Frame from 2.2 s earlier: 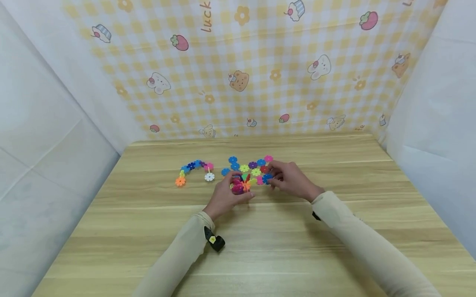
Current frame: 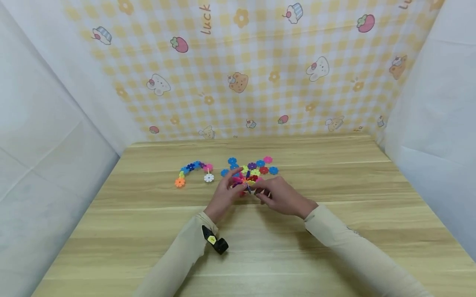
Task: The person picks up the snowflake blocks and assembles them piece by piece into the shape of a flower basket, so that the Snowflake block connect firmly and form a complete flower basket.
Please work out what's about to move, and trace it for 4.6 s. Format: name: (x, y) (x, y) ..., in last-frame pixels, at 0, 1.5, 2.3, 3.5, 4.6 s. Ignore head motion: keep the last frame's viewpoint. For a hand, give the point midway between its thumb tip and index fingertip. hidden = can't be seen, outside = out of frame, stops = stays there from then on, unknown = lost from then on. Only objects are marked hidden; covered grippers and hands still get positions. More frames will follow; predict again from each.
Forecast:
blue snowflake block: (274, 171) (271, 173) (259, 183) (255, 186) (251, 183)
right hand: (251, 193) (267, 173) (257, 180) (252, 181) (257, 184)

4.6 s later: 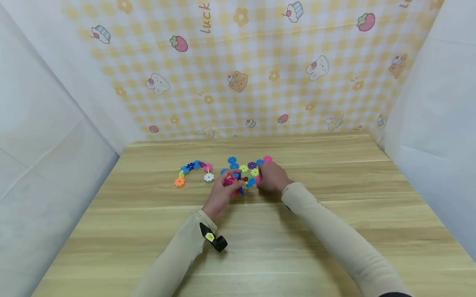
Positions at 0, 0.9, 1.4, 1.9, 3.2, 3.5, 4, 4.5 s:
blue snowflake block: (251, 182) (254, 189) (256, 191) (254, 193) (240, 198) stops
pink snowflake block: (258, 179) (254, 179) (253, 181) (251, 182) (252, 194) stops
red snowflake block: hidden hidden hidden hidden (264, 168) (264, 169) (265, 176) (259, 183)
right hand: (257, 183) (252, 178) (250, 179) (249, 181) (263, 173) (264, 172) (262, 177) (257, 181)

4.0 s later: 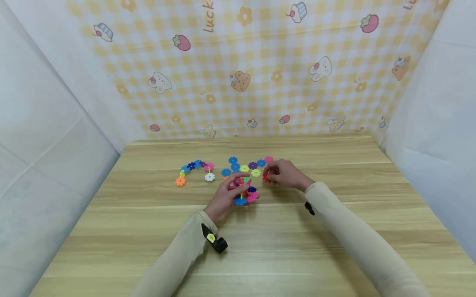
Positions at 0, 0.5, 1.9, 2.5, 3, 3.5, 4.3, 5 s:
red snowflake block: (266, 177) (260, 184) (257, 187) (257, 192) stops
blue snowflake block: (262, 163) (262, 163) (262, 163) (262, 163) (263, 165) (263, 168) (263, 173) (257, 181)
right hand: (263, 178) (258, 181) (260, 179) (260, 165) (262, 167) (260, 169) (259, 174) (252, 180)

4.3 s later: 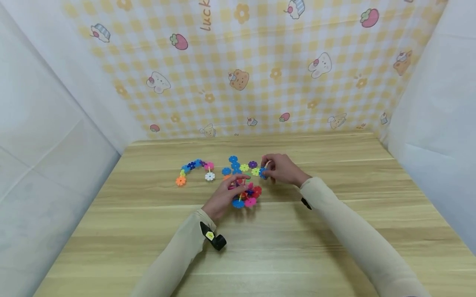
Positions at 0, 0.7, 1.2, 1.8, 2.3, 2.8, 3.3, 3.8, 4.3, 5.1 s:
multicolored snowflake block basket base: (245, 194) (245, 193) (246, 195) (246, 188) (244, 184) (242, 190) (243, 192) (241, 187) stops
blue snowflake block: (238, 204) (237, 204) (237, 206) (238, 197) (229, 183) stops
pink snowflake block: (251, 202) (249, 203) (249, 206) (250, 197) (238, 194) (234, 199) (234, 199) (234, 195) (237, 194) (238, 196)
red snowflake block: (257, 191) (257, 193) (257, 196) (259, 189) (249, 193) (244, 200) (243, 202) (243, 197) (246, 195) (247, 197)
blue snowflake block: (263, 172) (256, 180) (256, 184) (257, 181) (256, 186) (255, 194) (254, 198) (253, 190) stops
pink snowflake block: (267, 158) (267, 158) (267, 158) (267, 158) (267, 158) (266, 158) (268, 163) (266, 172) (259, 177) (256, 180)
left hand: (246, 182) (246, 182) (247, 184) (241, 177) (240, 174) (243, 180) (245, 180) (241, 177) stops
right hand: (259, 173) (252, 179) (251, 184) (254, 177) (256, 181) (267, 161) (267, 164) (264, 171) (257, 174) (253, 178)

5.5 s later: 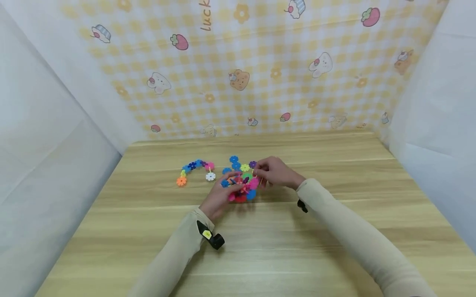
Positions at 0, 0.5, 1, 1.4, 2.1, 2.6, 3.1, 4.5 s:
multicolored snowflake block basket base: (240, 188) (243, 194) (244, 194) (245, 194) (247, 195) (247, 194) (247, 192) (238, 184)
blue snowflake block: (251, 195) (252, 202) (252, 202) (253, 201) (255, 203) (254, 202) (255, 200) (232, 194)
pink snowflake block: (254, 183) (256, 191) (257, 190) (257, 189) (260, 192) (259, 191) (260, 190) (242, 193)
yellow snowflake block: hidden hidden (259, 174) (260, 175) (258, 181) (256, 180) (256, 179) (252, 188)
right hand: (250, 176) (252, 170) (258, 176) (256, 175) (253, 183) (253, 182) (252, 180) (250, 166)

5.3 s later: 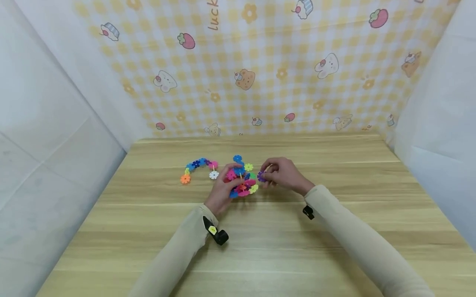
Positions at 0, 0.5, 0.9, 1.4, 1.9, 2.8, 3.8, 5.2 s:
multicolored snowflake block basket base: (241, 184) (243, 184) (245, 186) (243, 186) (234, 190) (237, 187) (246, 192) (251, 182)
blue snowflake block: (234, 195) (237, 195) (239, 197) (239, 198) (226, 202) (227, 198) (233, 203) hidden
pink snowflake block: (243, 194) (247, 194) (249, 196) (248, 198) (236, 201) (237, 199) (243, 205) hidden
yellow snowflake block: (254, 189) (256, 190) (258, 191) (257, 192) (246, 196) (248, 196) (254, 203) (264, 184)
purple snowflake block: (262, 177) (260, 179) (261, 182) (258, 183) (247, 185) (250, 185) (259, 192) hidden
left hand: (240, 172) (244, 174) (246, 175) (244, 176) (232, 180) (237, 177) (247, 182) (241, 167)
right hand: (259, 176) (258, 177) (256, 178) (254, 180) (250, 178) (253, 176) (254, 182) (256, 186)

